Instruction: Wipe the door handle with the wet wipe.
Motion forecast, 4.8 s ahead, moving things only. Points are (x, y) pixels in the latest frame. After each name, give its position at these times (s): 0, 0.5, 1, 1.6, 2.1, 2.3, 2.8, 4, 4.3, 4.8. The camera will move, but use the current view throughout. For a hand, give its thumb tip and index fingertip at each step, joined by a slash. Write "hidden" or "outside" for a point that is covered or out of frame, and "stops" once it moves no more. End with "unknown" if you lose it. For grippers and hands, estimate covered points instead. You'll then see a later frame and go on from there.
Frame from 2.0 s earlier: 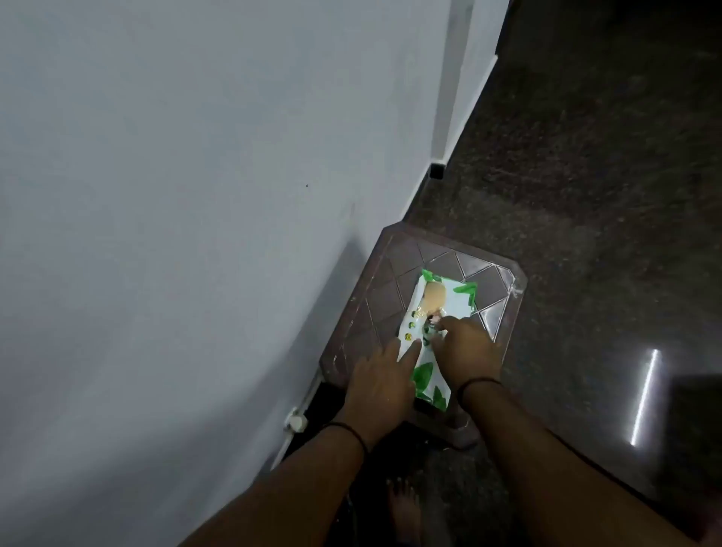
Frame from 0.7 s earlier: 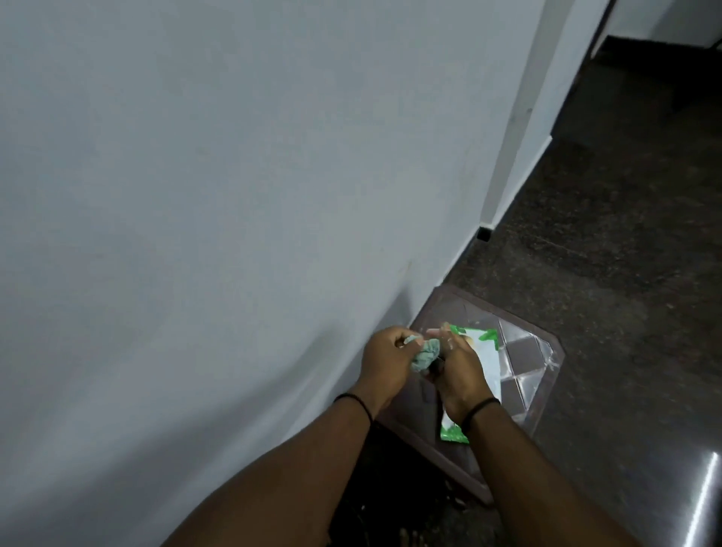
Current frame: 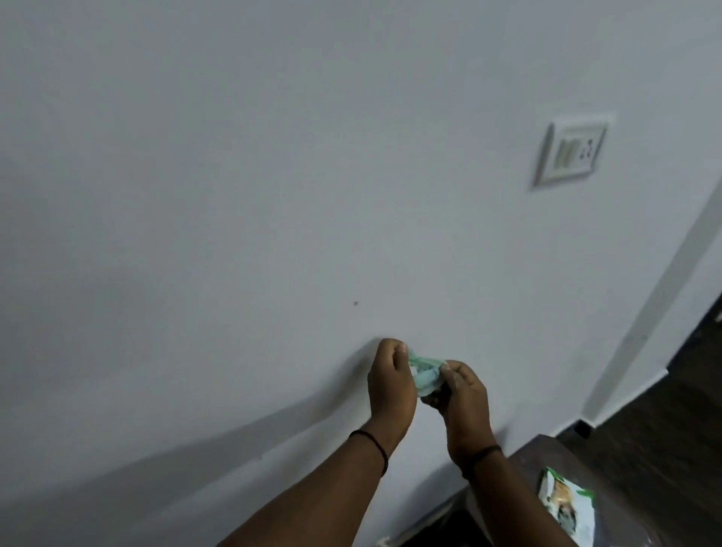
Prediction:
light blue wet wipe: (425, 374) (78, 397) outside hidden hidden hidden hidden hidden hidden hidden
left hand: (398, 346)/(407, 356) (5, 339)/(34, 367) outside unknown
right hand: (443, 371)/(430, 373) (75, 353)/(71, 392) outside unknown

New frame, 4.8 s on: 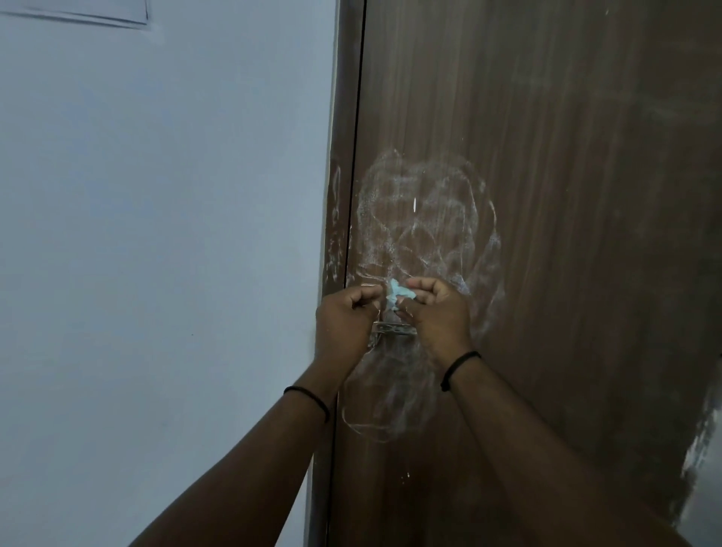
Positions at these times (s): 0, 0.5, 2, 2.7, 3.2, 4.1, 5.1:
light blue wet wipe: (398, 293) (374, 283) (368, 283) (370, 274) (358, 275) (381, 297) (364, 276)
left hand: (378, 301)/(380, 289) (352, 304)/(359, 293) (343, 309)/(353, 294) (349, 310)/(357, 292) (347, 309)/(359, 296) (346, 310)/(350, 291) (348, 297)/(355, 270)
right hand: (399, 298)/(404, 285) (390, 286)/(377, 275) (374, 281)/(367, 289) (375, 289)/(367, 291) (363, 293)/(360, 295) (376, 298)/(384, 300) (380, 275)/(371, 274)

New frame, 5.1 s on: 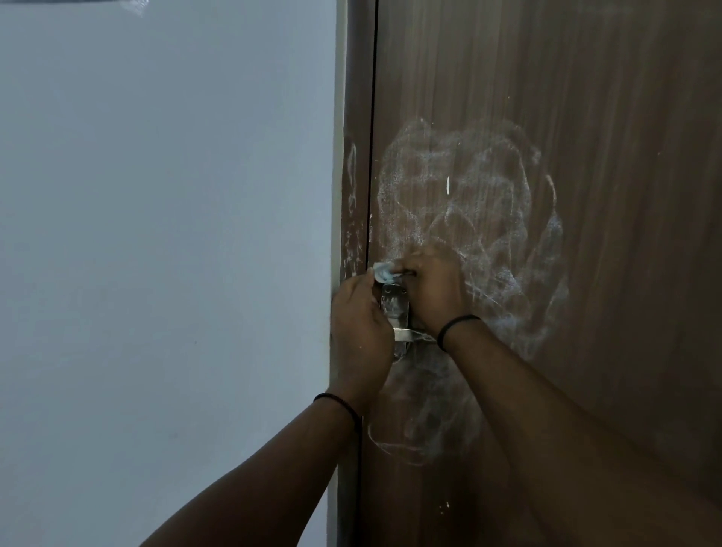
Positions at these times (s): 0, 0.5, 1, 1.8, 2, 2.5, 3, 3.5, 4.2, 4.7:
light blue wet wipe: (386, 273) (387, 281) (377, 325) (376, 330) (376, 338) (384, 361) (417, 368) (418, 357) (419, 323) (415, 348)
left hand: (365, 298)/(373, 266) (377, 287)/(383, 276) (374, 323)/(383, 334) (374, 331)/(377, 337) (372, 342)/(377, 344) (374, 352)/(372, 349) (406, 362)/(405, 361) (411, 360)/(418, 362) (369, 352)/(379, 356) (371, 368)/(382, 376)
right hand: (405, 272)/(394, 271) (406, 279)/(402, 278) (406, 275)/(408, 287) (400, 279)/(405, 287) (400, 278)/(405, 287) (401, 278)/(406, 287) (416, 285)/(418, 292) (424, 373)/(418, 363) (415, 338)/(416, 345) (409, 351)/(411, 360)

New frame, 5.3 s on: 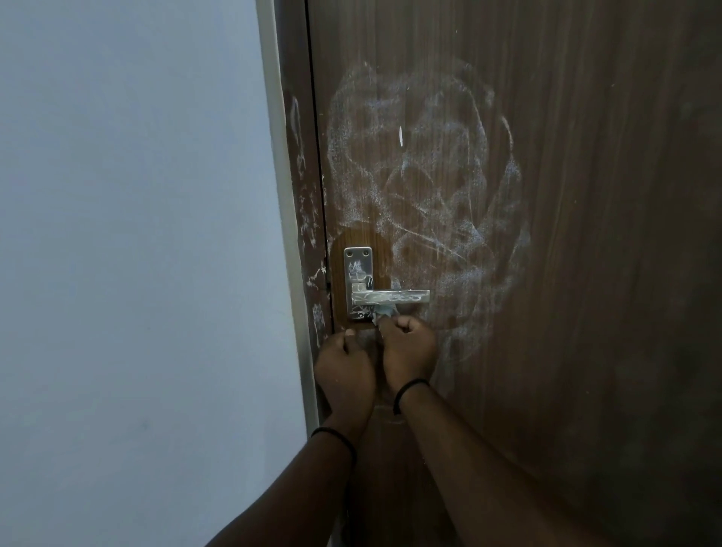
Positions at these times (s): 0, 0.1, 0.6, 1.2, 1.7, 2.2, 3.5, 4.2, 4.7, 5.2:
light blue wet wipe: (385, 311) (383, 312) (379, 320) (376, 319) (351, 315) (377, 313) (356, 305) (349, 315) (360, 263) (351, 258)
left hand: (345, 332)/(358, 340) (346, 334)/(356, 340) (365, 322)/(359, 313) (361, 328)/(367, 324) (336, 326)/(341, 317) (365, 321)/(370, 314) (343, 308)/(343, 300) (338, 324)/(348, 317) (331, 293)/(338, 279) (341, 300)/(347, 296)
right hand: (382, 318)/(380, 327) (382, 321)/(379, 334) (380, 326)/(372, 335) (379, 328)/(387, 320) (357, 319)/(356, 317) (383, 318)/(384, 311) (397, 337)/(388, 328) (356, 326)/(349, 327) (372, 260)/(375, 250) (358, 255)/(354, 238)

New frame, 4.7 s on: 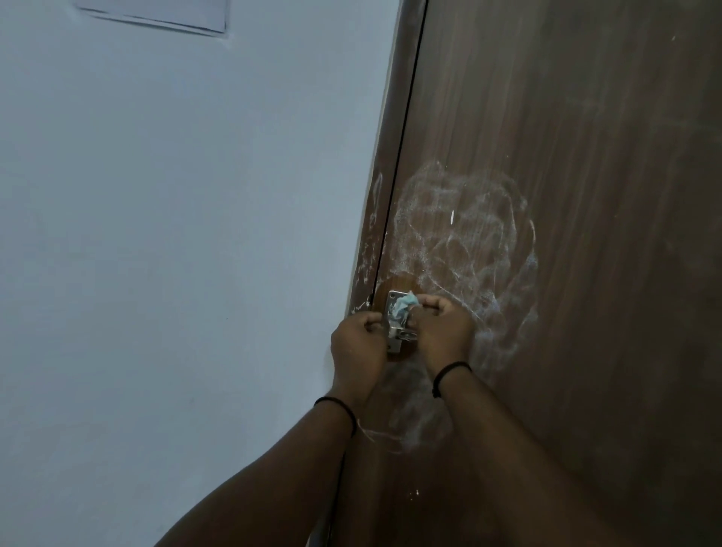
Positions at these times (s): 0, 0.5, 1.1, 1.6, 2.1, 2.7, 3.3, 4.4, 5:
light blue wet wipe: (404, 306) (393, 300) (387, 299) (391, 308) (399, 313) (397, 317) (387, 293) (394, 324) (397, 323)
left hand: (377, 324)/(384, 314) (381, 331)/(384, 330) (373, 339)/(378, 338) (375, 337)/(380, 334) (372, 331)/(380, 324) (368, 334)/(375, 326) (372, 328)/(381, 317) (390, 318)/(394, 314) (383, 329)/(391, 325)
right hand: (415, 306)/(417, 299) (400, 299)/(399, 285) (398, 303)/(394, 304) (400, 309)/(396, 309) (407, 312)/(403, 313) (406, 321)/(404, 321) (394, 298)/(384, 293) (405, 320)/(395, 323) (406, 326)/(397, 319)

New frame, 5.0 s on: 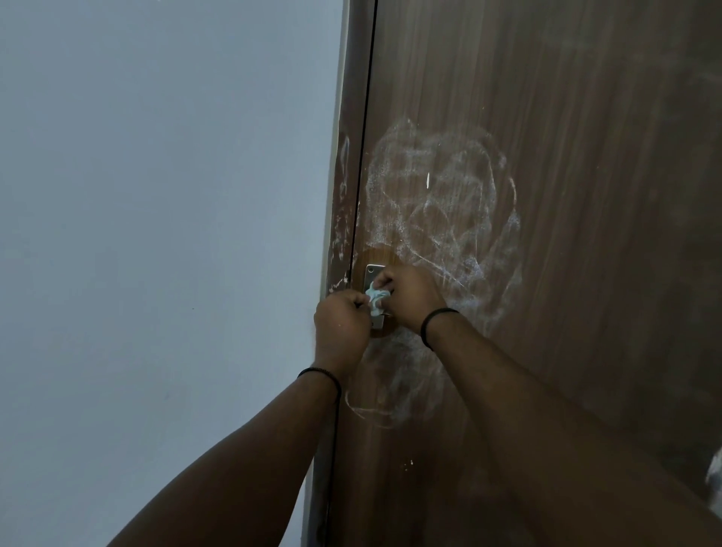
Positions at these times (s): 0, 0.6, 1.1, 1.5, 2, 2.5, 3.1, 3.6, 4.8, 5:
light blue wet wipe: (377, 298) (370, 295) (371, 307) (374, 310) (366, 301) (368, 300) (370, 293) (374, 311) (388, 303) (443, 312)
left hand: (362, 304)/(371, 300) (358, 300)/(365, 295) (363, 311)/(371, 310) (365, 322)/(373, 323) (351, 300)/(361, 292) (360, 295)/(368, 303) (359, 300)/(362, 299) (365, 316)/(371, 317) (363, 308)/(364, 296) (372, 306)/(374, 296)
right hand: (386, 300)/(377, 293) (386, 291)/(372, 289) (383, 302)/(373, 300) (390, 314)/(379, 312) (380, 297)/(366, 293) (378, 290)/(374, 297) (405, 291)/(395, 293) (408, 302)/(391, 294) (394, 305)/(392, 301) (445, 312)/(443, 310)

